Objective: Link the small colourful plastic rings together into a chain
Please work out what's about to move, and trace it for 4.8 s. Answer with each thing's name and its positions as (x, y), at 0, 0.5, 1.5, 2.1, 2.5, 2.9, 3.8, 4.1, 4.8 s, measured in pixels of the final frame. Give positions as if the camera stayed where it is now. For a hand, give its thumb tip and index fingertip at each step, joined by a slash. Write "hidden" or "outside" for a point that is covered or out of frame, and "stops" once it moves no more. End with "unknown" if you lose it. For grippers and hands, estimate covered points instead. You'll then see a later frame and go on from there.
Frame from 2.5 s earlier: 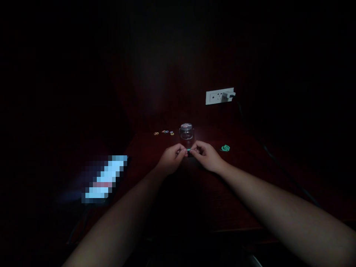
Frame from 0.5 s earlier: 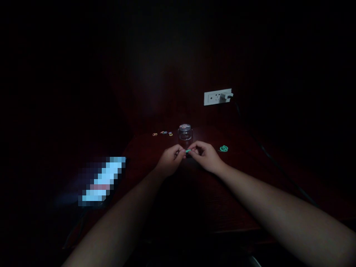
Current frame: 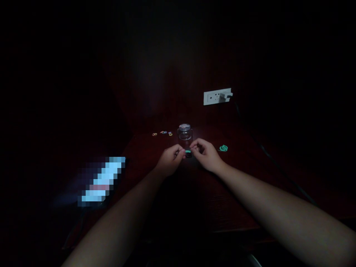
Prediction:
right hand: (190, 150)/(190, 148) (188, 154)/(188, 150) (188, 153)/(190, 153) stops

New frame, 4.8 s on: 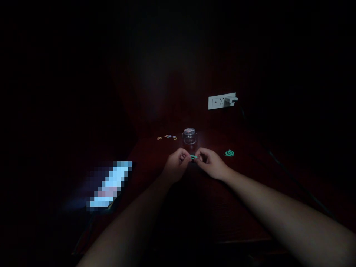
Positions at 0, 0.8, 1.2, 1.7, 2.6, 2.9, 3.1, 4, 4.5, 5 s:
green ring: (193, 157) (193, 157) (197, 154) (196, 159) (196, 159) (197, 160) (197, 161) (199, 164) (199, 175) (198, 181)
left hand: (191, 158)/(191, 159) (191, 159)/(191, 160) (191, 160)/(190, 162) (194, 161)/(193, 161) (194, 161)/(193, 161) (195, 163)/(194, 162) (194, 162)/(194, 162) (197, 169)/(198, 166) (197, 180)/(197, 181) (200, 186)/(198, 185)
right hand: (195, 160)/(197, 161) (194, 162)/(196, 163) (196, 157)/(199, 159) (194, 162)/(197, 163) (195, 164)/(196, 162) (196, 164)/(198, 164) (196, 165)/(199, 166) (196, 167)/(201, 172) (199, 177)/(203, 177) (199, 185)/(204, 187)

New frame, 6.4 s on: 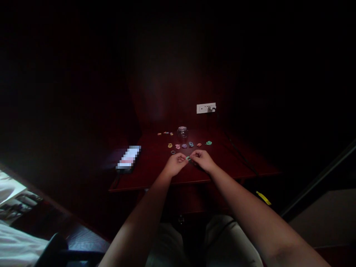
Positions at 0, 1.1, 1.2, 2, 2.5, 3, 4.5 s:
green ring: (189, 158) (189, 159) (188, 159) (189, 158) (189, 159) (191, 157) (203, 146)
right hand: (189, 157)/(191, 159) (189, 157)/(192, 159) (189, 157)/(192, 159) (190, 156)/(192, 158) (190, 156)/(193, 158) (190, 155)/(193, 158) (205, 146)/(205, 148)

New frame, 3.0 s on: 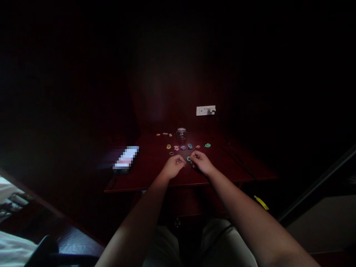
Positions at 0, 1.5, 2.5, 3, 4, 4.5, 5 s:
green ring: (189, 159) (202, 149) (206, 144) stops
left hand: (186, 163)/(185, 165) (187, 166)/(186, 167) (186, 167)/(186, 168) (170, 151)/(171, 151) (162, 137)/(158, 134) stops
right hand: (189, 157)/(192, 160) (203, 148)/(203, 150) (208, 143)/(208, 141) (207, 147)/(205, 146) (208, 141)/(206, 141) stops

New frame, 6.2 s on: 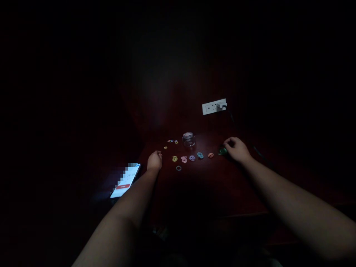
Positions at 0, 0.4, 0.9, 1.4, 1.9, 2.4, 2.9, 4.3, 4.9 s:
salmon-pink ring: (160, 155) (160, 166) (195, 168) (197, 167) (199, 169) (200, 169) stops
left hand: (161, 154)/(161, 153) (162, 166)/(162, 163) (197, 169)/(195, 169) (196, 170)/(198, 169) (199, 171)/(200, 170) (200, 173)/(201, 171) (199, 172)/(199, 172) (200, 172)/(202, 171) (200, 175)/(201, 175)
right hand: (225, 144)/(225, 145) (226, 155)/(225, 157) (199, 177)/(199, 173) (199, 170)/(197, 170) (202, 170)/(202, 172) (202, 172)/(203, 173) stops

